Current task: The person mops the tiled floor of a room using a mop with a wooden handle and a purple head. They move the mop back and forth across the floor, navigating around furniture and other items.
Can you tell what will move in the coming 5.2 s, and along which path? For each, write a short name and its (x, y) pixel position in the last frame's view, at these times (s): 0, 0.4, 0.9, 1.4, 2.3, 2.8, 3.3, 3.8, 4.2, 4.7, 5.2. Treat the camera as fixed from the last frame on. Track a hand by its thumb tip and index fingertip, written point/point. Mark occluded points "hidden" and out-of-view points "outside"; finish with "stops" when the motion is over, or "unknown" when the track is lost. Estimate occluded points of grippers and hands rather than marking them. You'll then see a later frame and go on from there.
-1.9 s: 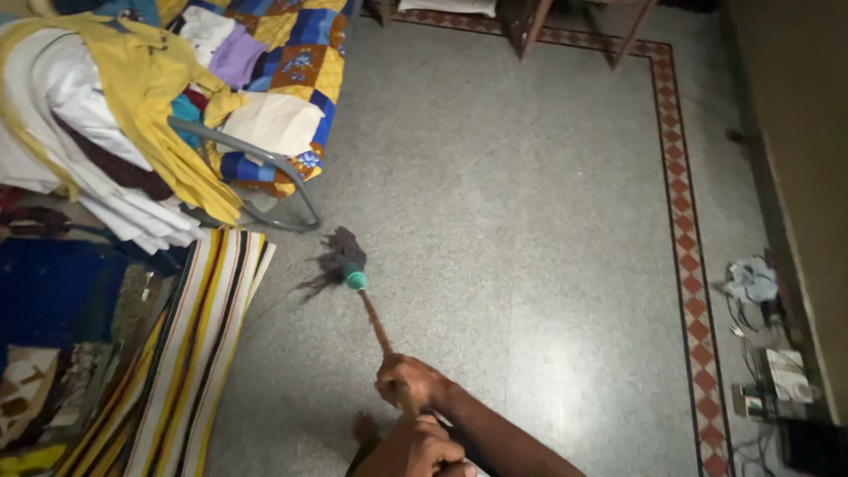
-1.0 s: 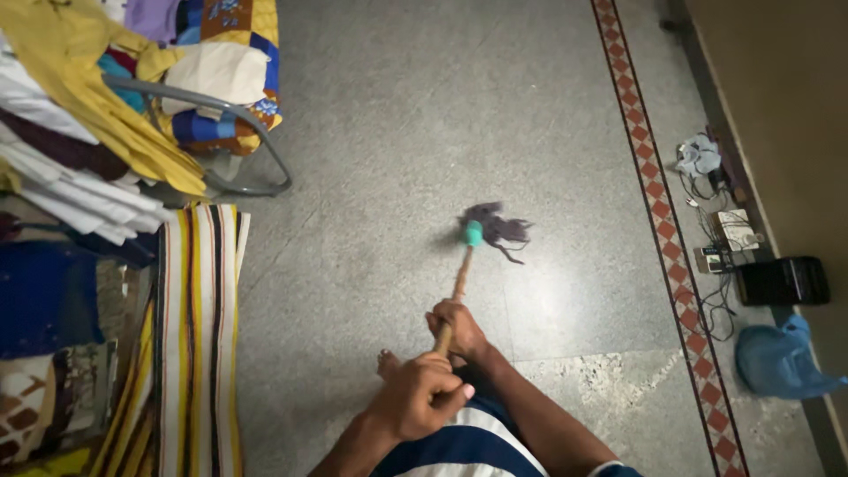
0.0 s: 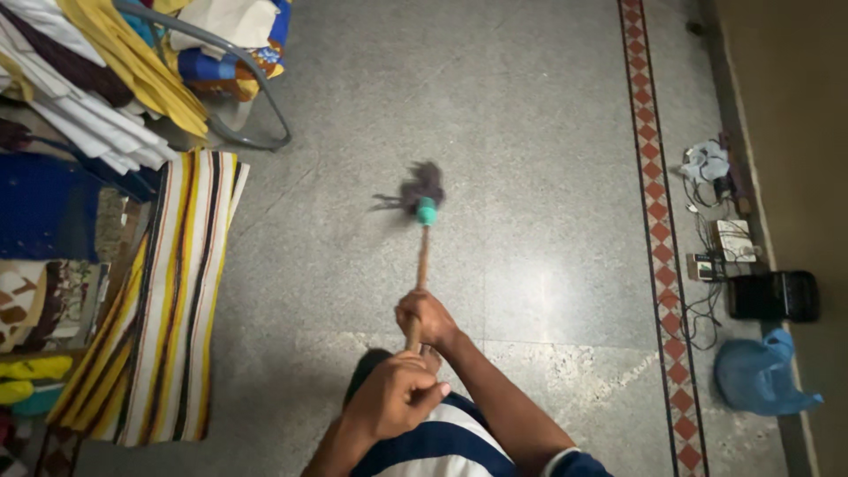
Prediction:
wooden-handled mop with purple head: (421, 270) (461, 298) (331, 301) (319, 335) (431, 435) (297, 471) outside outside outside outside outside
left hand: (447, 390)/(415, 399) (437, 402)/(403, 411) (356, 415)/(330, 432) (326, 476)/outside outside outside outside outside outside outside outside
right hand: (401, 317)/(406, 320) (422, 323)/(431, 332) (318, 342)/(330, 346) (315, 382)/(322, 382) (410, 434)/(413, 433) outside outside outside outside outside outside

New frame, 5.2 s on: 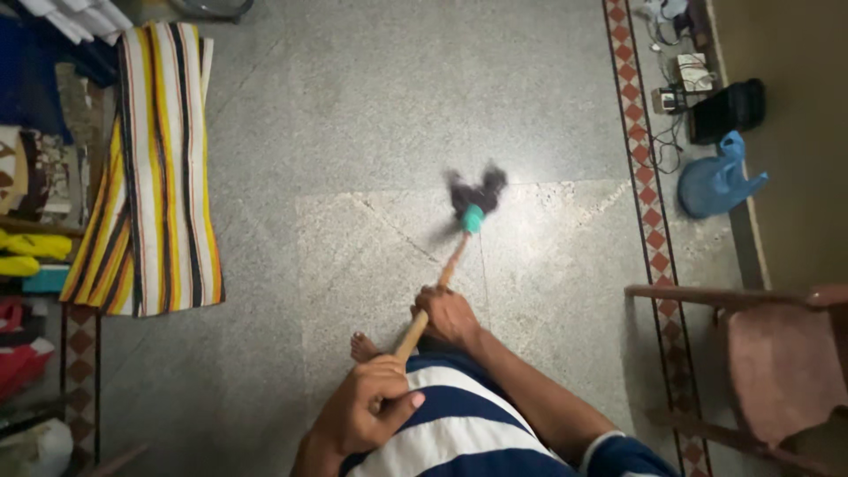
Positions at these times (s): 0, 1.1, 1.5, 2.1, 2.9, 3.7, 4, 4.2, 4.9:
wooden-handled mop with purple head: (448, 270) (324, 301) (418, 310) (356, 321) (371, 349) (390, 404) (296, 418) (259, 436) (439, 427)
left hand: (423, 399)/(392, 408) (372, 469)/outside (380, 457)/(358, 471) outside outside outside outside outside outside
right hand: (414, 313)/(423, 312) (327, 356)/(333, 349) (388, 354)/(398, 350) (345, 368)/(357, 363) (362, 392)/(369, 384) (370, 420)/(386, 421) (305, 446)/(315, 437) (285, 473)/(298, 459) (404, 446)/(417, 438)

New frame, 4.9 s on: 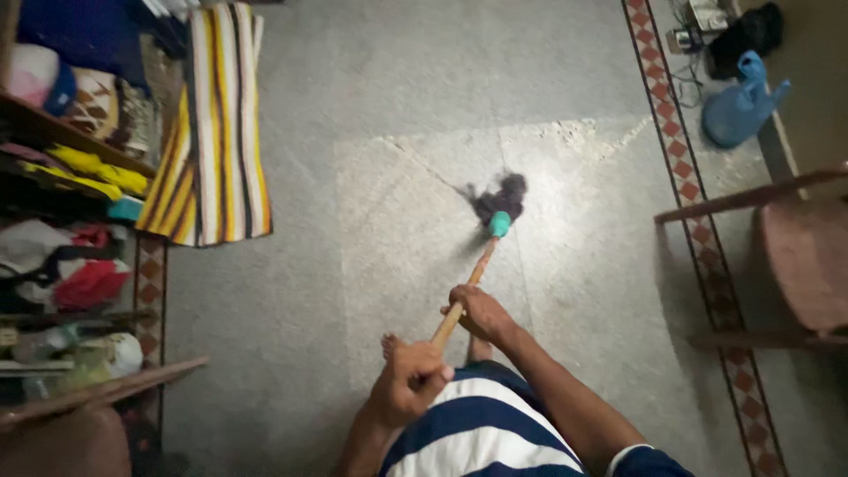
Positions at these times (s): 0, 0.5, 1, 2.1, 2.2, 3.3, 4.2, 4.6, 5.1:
wooden-handled mop with purple head: (478, 272) (496, 272) (364, 287) (500, 326) (503, 333) (348, 338) (450, 343) (383, 343) (427, 353)
left hand: (453, 370)/(427, 382) (491, 382)/(464, 397) (419, 384)/(396, 415) (451, 406)/(442, 421) (446, 404)/(443, 416) outside (444, 472)/outside outside outside
right hand: (444, 313)/(455, 307) (457, 315)/(469, 310) (361, 339)/(369, 330) (458, 361)/(465, 353) (458, 360)/(467, 357) (364, 382)/(365, 372) (430, 380)/(436, 373) (386, 390)/(392, 378) (416, 392)/(421, 383)

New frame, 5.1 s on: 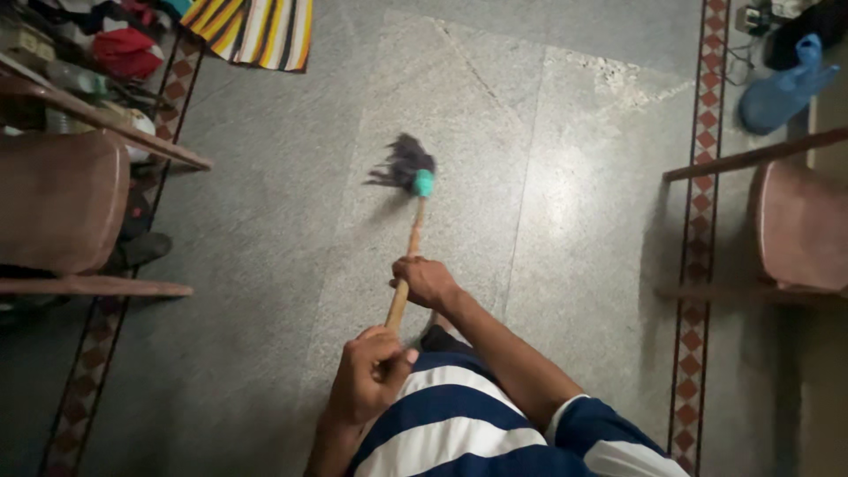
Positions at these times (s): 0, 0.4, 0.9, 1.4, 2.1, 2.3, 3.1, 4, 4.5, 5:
wooden-handled mop with purple head: (415, 244) (496, 292) (408, 272) (320, 288) (475, 347) (473, 364) (377, 423) (429, 384) (444, 353) (444, 351)
left hand: (415, 351)/(389, 370) (444, 375)/(428, 387) (387, 392)/(369, 410) (380, 431)/(351, 453) (411, 461)/(390, 471) outside outside outside outside outside
right hand: (393, 285)/(401, 280) (457, 317)/(459, 311) (382, 304)/(392, 298) (328, 333)/(337, 319) (430, 364)/(439, 357) (432, 374)/(441, 368) (386, 443)/(395, 433) (413, 408)/(420, 400) (404, 375)/(419, 373) (394, 375)/(409, 368)

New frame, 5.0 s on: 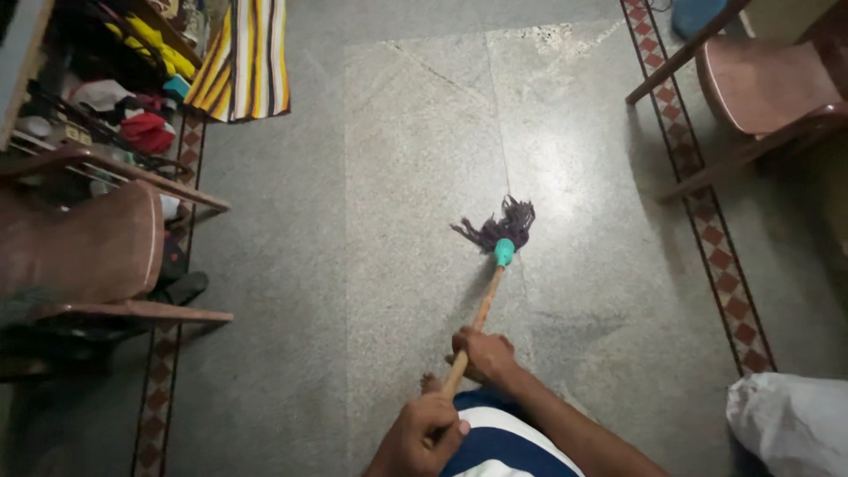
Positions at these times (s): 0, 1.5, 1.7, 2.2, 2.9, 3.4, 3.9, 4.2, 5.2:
wooden-handled mop with purple head: (482, 311) (498, 316) (507, 298) (513, 291) (493, 315) (416, 341) (358, 368) (439, 345) (677, 315)
left hand: (465, 425)/(443, 436) outside outside outside (524, 453)/(490, 463) outside outside outside (728, 447)/(676, 441)
right hand: (451, 363)/(461, 356) (474, 372)/(474, 366) (478, 333)/(488, 337) (487, 337)/(489, 334) (482, 349)/(479, 340) (414, 386)/(406, 378) (374, 410)/(373, 404) (439, 386)/(436, 380) (621, 353)/(627, 349)

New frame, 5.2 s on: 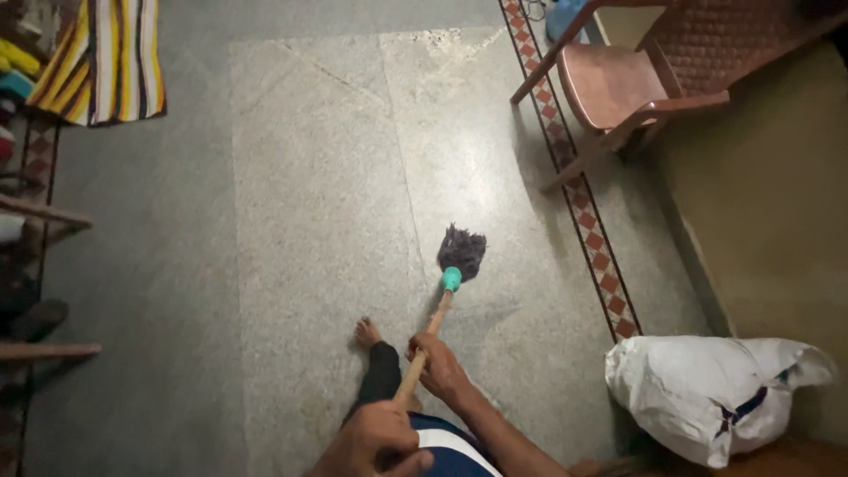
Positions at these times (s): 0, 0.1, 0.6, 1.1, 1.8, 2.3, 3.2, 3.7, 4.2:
wooden-handled mop with purple head: (436, 322) (428, 303) (397, 194) (389, 105) outside outside outside outside outside
left hand: (425, 462)/(384, 463) (422, 453)/(386, 444) (397, 288)/(369, 290) (404, 162)/(381, 166) (448, 18)/(415, 27) outside outside outside outside
right hand: (409, 356)/(414, 352) (403, 340)/(409, 337) (377, 244)/(381, 241) (376, 167)/(378, 164) (395, 65)/(397, 63) outside outside outside outside

